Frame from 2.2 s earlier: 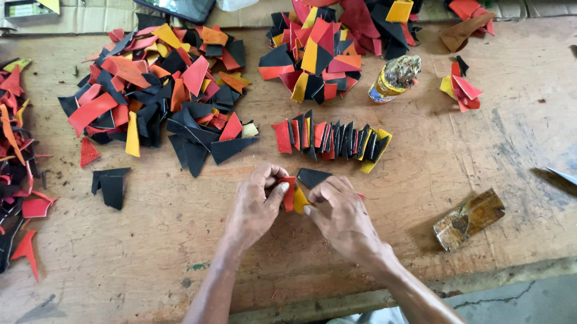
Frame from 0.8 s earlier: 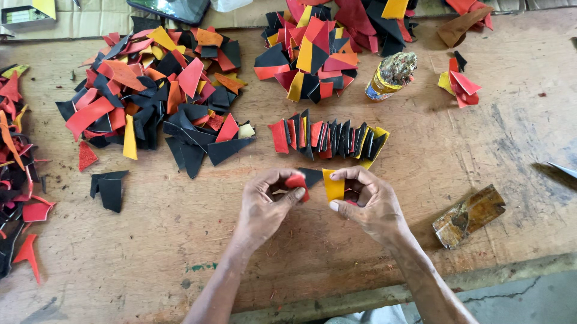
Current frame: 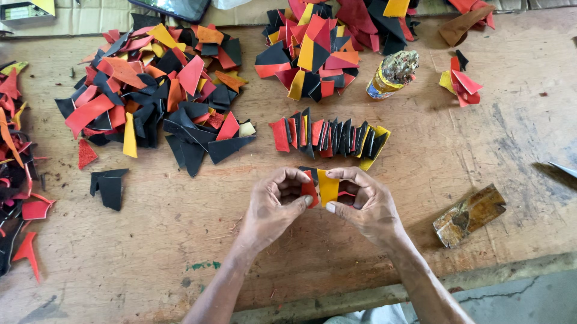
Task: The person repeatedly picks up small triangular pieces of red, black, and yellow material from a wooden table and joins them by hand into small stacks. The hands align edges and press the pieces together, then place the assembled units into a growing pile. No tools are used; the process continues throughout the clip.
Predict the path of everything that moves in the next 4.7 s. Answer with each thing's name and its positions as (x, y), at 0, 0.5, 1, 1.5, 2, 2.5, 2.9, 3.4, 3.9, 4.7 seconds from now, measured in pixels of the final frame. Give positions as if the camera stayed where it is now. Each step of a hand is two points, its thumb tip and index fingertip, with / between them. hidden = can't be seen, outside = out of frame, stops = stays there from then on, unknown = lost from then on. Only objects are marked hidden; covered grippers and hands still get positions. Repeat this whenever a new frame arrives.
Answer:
orange-red leather piece: (309, 190) (310, 187) (310, 191) (321, 195) (308, 190) (309, 182) (314, 207) (312, 203) (305, 207) (305, 207)
golden yellow leather piece: (327, 187) (326, 186) (362, 173) (339, 192) (343, 188) (321, 222) (340, 206) (337, 207) (337, 203) (331, 197)
black leather piece: (309, 171) (309, 171) (309, 171) (309, 171) (309, 171) (309, 171) (309, 171) (309, 171) (307, 179) (309, 195)
left hand: (311, 201)/(307, 182) (310, 201)/(307, 179) (308, 204)/(305, 179) (314, 211)/(315, 182) (304, 198)/(305, 174) (301, 192)/(300, 164) (307, 208)/(310, 186) (302, 205)/(295, 195) (300, 186)/(292, 174) (309, 196)/(309, 177)
right hand: (327, 208)/(329, 176) (329, 208)/(328, 173) (365, 196)/(367, 161) (343, 213)/(342, 180) (344, 210)/(342, 178) (330, 237)/(316, 211) (343, 221)/(337, 195) (344, 217)/(340, 192) (342, 215)/(339, 190) (338, 215)/(337, 184)

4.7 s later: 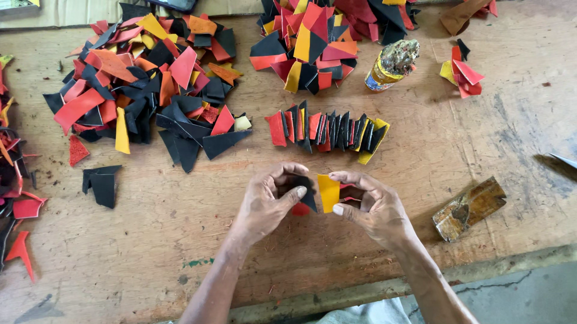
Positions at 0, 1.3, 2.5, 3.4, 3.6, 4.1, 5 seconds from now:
orange-red leather piece: (300, 209) (300, 209) (300, 209) (306, 210) (317, 179) (330, 179) (312, 182)
golden yellow leather piece: (328, 193) (323, 194) (313, 211) (327, 221) stops
black leather piece: (305, 191) (305, 190) (285, 172) (280, 169) (287, 172) (294, 175) (297, 177)
left hand: (306, 191)/(305, 171) (303, 195)/(302, 162) (290, 182)/(283, 154) (281, 172)/(281, 155) (287, 174)/(288, 156) (296, 183)/(294, 157) (299, 185)/(297, 159)
right hand: (335, 210)/(334, 179) (331, 214)/(328, 178) (332, 218)/(326, 207) (318, 206)/(311, 203) (326, 184)/(325, 174) (332, 180)/(325, 168) (321, 187)/(326, 172)

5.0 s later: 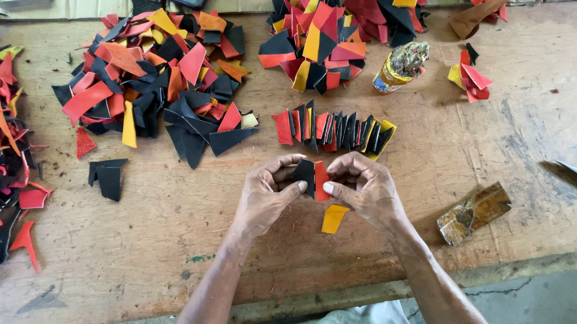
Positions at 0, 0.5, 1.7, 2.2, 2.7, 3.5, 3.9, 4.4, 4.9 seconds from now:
orange-red leather piece: (321, 182) (320, 181) (328, 196) (323, 199) (319, 189) (320, 184) (320, 183) (321, 178) (320, 173)
black leather piece: (305, 176) (303, 176) (310, 192) (308, 194) (306, 183) (307, 178) (307, 178) (308, 172) (306, 170)
left hand: (305, 185)/(303, 158) (304, 184)/(302, 158) (307, 183)/(312, 179) (309, 185)/(313, 181) (308, 184)/(313, 173) (308, 186)/(310, 170) (309, 189)/(313, 173) (311, 187)/(313, 167) (311, 190)/(310, 165)
right hand: (327, 187)/(331, 172) (326, 192)/(329, 174) (326, 182)/(323, 177) (321, 184)/(320, 183) (324, 186)/(321, 176) (325, 196)/(324, 168) (327, 195)/(323, 181) stops

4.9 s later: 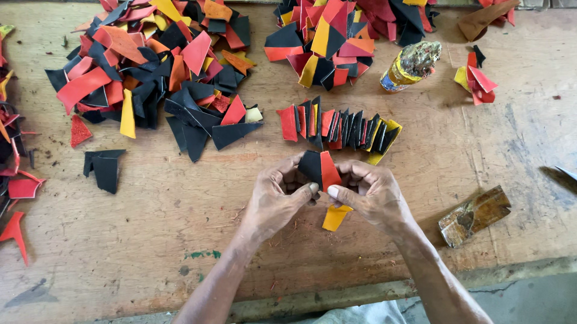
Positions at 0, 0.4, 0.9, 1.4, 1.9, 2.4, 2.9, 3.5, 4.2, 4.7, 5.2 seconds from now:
orange-red leather piece: (329, 171) (328, 171) (328, 169) (325, 172) (333, 184) (328, 190) (328, 175) (325, 171) (334, 175) (328, 180) (335, 175)
black leather piece: (310, 167) (309, 167) (310, 162) (308, 168) (315, 176) (314, 187) (310, 170) (308, 174) (329, 191) stops
left hand: (315, 187)/(315, 162) (316, 187)/(316, 159) (314, 185)/(317, 168) (314, 182)/(316, 176) (314, 180)/(316, 171) (314, 180)/(318, 174) (315, 185)/(313, 162) (318, 186)/(316, 169) (318, 192)/(314, 160) (332, 192)/(325, 164) (318, 183)/(324, 163)
right hand: (330, 191)/(328, 174) (329, 191)/(327, 180) (325, 186)/(323, 177) (324, 181)/(325, 187) (331, 178)/(327, 175) (326, 180)/(325, 181) (332, 182)/(326, 167) (335, 178)/(330, 165) (346, 168)/(338, 162) (336, 189)/(332, 170) (350, 177)/(343, 160)

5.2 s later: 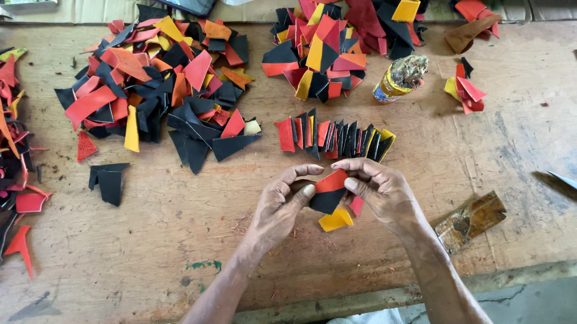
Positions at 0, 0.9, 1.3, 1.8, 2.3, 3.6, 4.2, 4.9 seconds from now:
orange-red leather piece: (330, 182) (334, 184) (333, 183) (332, 203) (320, 177) (313, 182) (323, 181) (321, 53)
black leather piece: (326, 201) (338, 205) (338, 202) (343, 219) (333, 193) (329, 190) (341, 182) (311, 40)
left hand: (314, 189)/(320, 170) (321, 200)/(322, 179) (322, 200)/(326, 181) (334, 225)/(332, 191) (320, 196)/(317, 176) (302, 181)/(307, 171) (285, 171)/(287, 163) (297, 177)/(295, 169)
right hand: (345, 183)/(338, 168) (347, 179)/(343, 168) (349, 177)/(347, 167) (349, 192)/(341, 187) (339, 187)/(335, 169) (316, 248)/(330, 164) (341, 191)/(335, 173) (368, 185)/(368, 172)

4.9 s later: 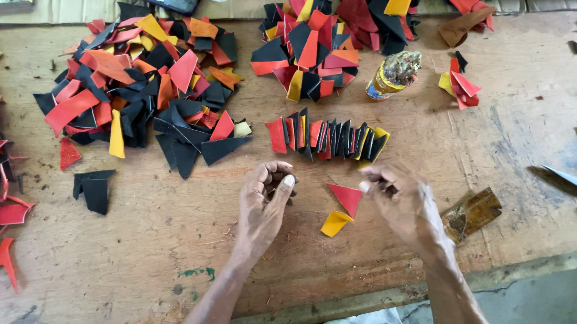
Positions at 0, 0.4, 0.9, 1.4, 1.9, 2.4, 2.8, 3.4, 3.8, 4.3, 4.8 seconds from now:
golden yellow leather piece: (334, 224) (334, 224) (334, 224) (334, 224) (334, 224) (334, 224) (334, 224) (334, 224) (344, 215) (341, 200) (330, 190)
long pale yellow leather piece: (378, 147) (378, 147) (397, 141) (400, 164) (335, 218) (350, 200) (316, 201) stops
black triangular leather piece: (378, 146) (378, 146) (386, 145) (375, 166) (324, 194) (295, 173) (288, 175) (298, 179) (299, 184) (308, 190) (312, 189)
left hand: (292, 179)/(289, 171) (296, 179)/(292, 167) (369, 175)/(388, 151) (379, 166)/(384, 157) (328, 193)/(334, 179) (290, 171)/(289, 156) (290, 175)/(284, 157) (296, 182)/(293, 163) (301, 190)/(296, 164) (304, 189)/(297, 178) (310, 200)/(306, 175)
right hand: (365, 186)/(364, 172) (389, 166)/(398, 148) (385, 160)/(394, 146) (410, 178)/(416, 175) (348, 226)/(335, 202) (355, 209)/(360, 200) (336, 190)/(331, 177) (339, 240)/(352, 212) (351, 212)/(348, 205) (345, 203)/(345, 196) (332, 207)/(332, 183)

